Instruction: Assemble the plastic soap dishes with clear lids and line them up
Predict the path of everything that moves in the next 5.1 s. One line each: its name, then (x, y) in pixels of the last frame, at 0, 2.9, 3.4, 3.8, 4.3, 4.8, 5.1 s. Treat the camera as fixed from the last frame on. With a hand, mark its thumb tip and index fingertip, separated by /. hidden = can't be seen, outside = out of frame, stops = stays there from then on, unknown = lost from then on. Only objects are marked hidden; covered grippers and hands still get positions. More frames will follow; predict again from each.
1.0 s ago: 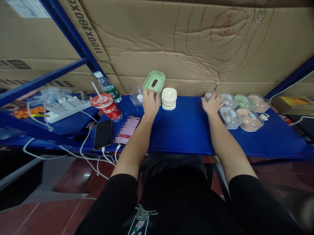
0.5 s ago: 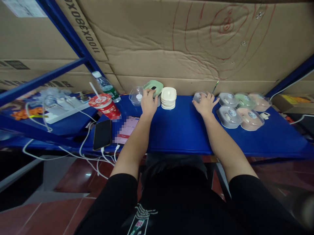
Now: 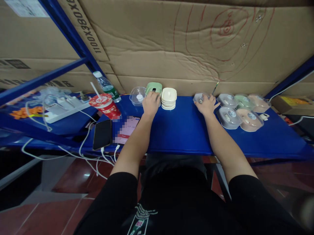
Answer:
grey slotted soap dish shell: (200, 100) (196, 100) (187, 92) (167, 82) (152, 86) (154, 87) (154, 88)
cream soap dish tray: hidden hidden (196, 104) (196, 104) (190, 103) (189, 100) (181, 91)
clear plastic lid: (199, 98) (138, 92) stops
left hand: (159, 96)/(159, 95) (136, 90)/(131, 85) (186, 110)/(185, 104) (167, 97)/(169, 93) (157, 95)/(155, 90) (160, 96)/(156, 91) (161, 95)/(156, 91)
right hand: (195, 102)/(202, 96) (193, 103)/(200, 96) (198, 90)/(183, 91) (182, 100)/(187, 91) (190, 112)/(192, 104) (189, 106)/(190, 105) (184, 101)/(183, 100)

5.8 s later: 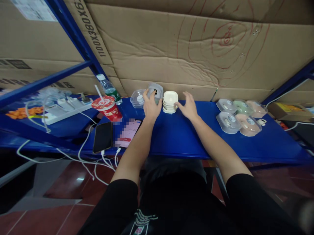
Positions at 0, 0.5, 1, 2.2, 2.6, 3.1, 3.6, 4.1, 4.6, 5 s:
grey slotted soap dish shell: (229, 125) (229, 125) (195, 116) hidden (194, 114) (194, 102) (198, 101) (197, 101) stops
clear plastic lid: (229, 121) (229, 121) (194, 111) (138, 97) stops
cream soap dish tray: hidden hidden hidden hidden hidden (189, 101) (174, 86) (171, 99) (173, 97) (173, 97)
left hand: (163, 99)/(156, 91) (170, 100)/(163, 92) (176, 107)/(174, 100) (133, 95)/(133, 95) (133, 94)/(125, 93) (189, 116)/(187, 115) (172, 100)/(170, 100) (172, 101)/(173, 96) (174, 105)/(176, 99) (174, 104)/(176, 100)
right hand: (177, 102)/(183, 92) (195, 108)/(202, 101) (191, 118)/(192, 104) unknown

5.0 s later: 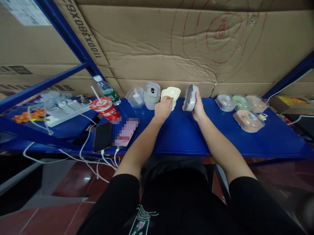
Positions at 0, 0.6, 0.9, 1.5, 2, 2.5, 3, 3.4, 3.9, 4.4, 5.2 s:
grey slotted soap dish shell: (190, 98) (188, 99) (189, 95) (152, 85) stops
grey slotted soap dish shell: (225, 104) (225, 104) (225, 104) (225, 104) (225, 104) (220, 102) (195, 112) (190, 120) (189, 123) (185, 111) (213, 89)
clear plastic lid: (226, 101) (226, 101) (226, 101) (226, 101) (226, 101) (221, 98) (195, 108) (197, 103) (185, 104) stops
left hand: (171, 102)/(173, 98) (173, 101)/(174, 96) (186, 110)/(187, 106) (156, 94)/(157, 89) (161, 95)/(159, 89) (181, 109)/(181, 106) (183, 116)/(182, 105) (184, 128)/(183, 118) (184, 132)/(187, 114) (185, 119)/(180, 103) (198, 108)/(196, 108)
right hand: (198, 90)/(185, 92) (196, 90)/(184, 93) (199, 91)/(184, 89) (179, 104)/(181, 93) (197, 93)/(200, 83) (209, 104)/(216, 98) (193, 114)/(194, 103) (200, 100)/(198, 105) (189, 108)/(191, 103) (187, 126)/(183, 101) (210, 92)/(196, 87)

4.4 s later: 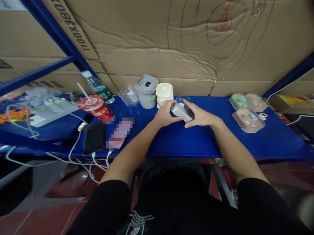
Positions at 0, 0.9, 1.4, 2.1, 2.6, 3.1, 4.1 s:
grey slotted soap dish shell: (182, 112) (214, 89) (220, 99) (204, 100) (203, 106) stops
cream soap dish tray: hidden (200, 90) (204, 99) (184, 80) (203, 89) (215, 102) (211, 105)
pink slotted soap dish shell: (248, 121) (248, 121) (248, 121) (248, 121) (248, 121) (248, 121) (228, 112)
clear plastic lid: (249, 118) (249, 118) (249, 118) (249, 118) (249, 118) (249, 118) (228, 107)
left hand: (183, 119)/(177, 102) (196, 108)/(194, 108) (197, 108)/(199, 108) (188, 97)/(188, 97) (195, 105)/(199, 104) (195, 112)/(195, 109) (193, 111)/(193, 106)
right hand: (185, 127)/(181, 100) (210, 91)/(194, 85) (220, 94)/(217, 97) (203, 96)/(204, 94) (206, 90)/(201, 93) (219, 96)/(219, 99) (220, 111)/(227, 103)

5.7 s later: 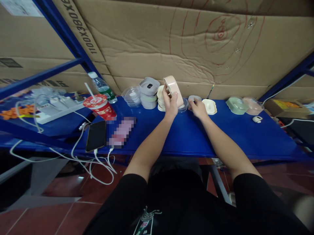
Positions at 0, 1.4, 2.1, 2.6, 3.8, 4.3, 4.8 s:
pink slotted soap dish shell: (174, 91) (218, 90) (197, 99) (193, 101) stops
clear plastic lid: (194, 102) (180, 103) stops
cream soap dish tray: (168, 89) (180, 94) (185, 96) (183, 96) (218, 98) (210, 105) (206, 102)
left hand: (175, 89)/(166, 80) (183, 93)/(178, 86) (188, 97)/(183, 88) (184, 96)/(184, 89) (191, 111)/(194, 105) stops
right hand: (187, 98)/(188, 101) (221, 94)/(227, 89) (201, 100)/(205, 100) (193, 107)/(195, 92) (225, 94)/(227, 94) (215, 109)/(216, 108) (214, 101)/(217, 100)

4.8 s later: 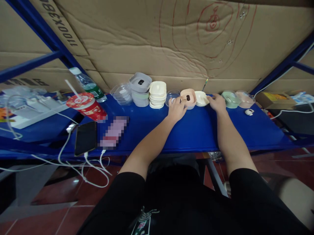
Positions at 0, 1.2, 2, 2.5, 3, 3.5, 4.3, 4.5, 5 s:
green slotted soap dish shell: (231, 100) (214, 87) (194, 87) (168, 72) (190, 81) (193, 83) (194, 90) (193, 96) (187, 94)
clear plastic lid: (231, 97) (221, 83) (200, 85) (186, 98) (171, 96) stops
cream soap dish tray: hidden hidden (189, 86) (164, 73) (183, 80) (185, 84) (181, 78) (184, 80) (197, 85)
left hand: (185, 107)/(187, 101) (192, 108)/(191, 100) (194, 104)/(193, 104) (176, 92)/(175, 91) (185, 97)/(185, 97) (189, 100)/(187, 101) (186, 96)/(185, 97) (188, 98)/(186, 98) (190, 103)/(194, 101)
right hand: (208, 96)/(211, 95) (215, 87)/(220, 79) (194, 91)/(198, 82) (188, 89)/(184, 94) (192, 87)/(192, 82) (190, 90)/(192, 83) (197, 93)/(198, 88) (195, 95)/(197, 93) (200, 90)/(206, 80)

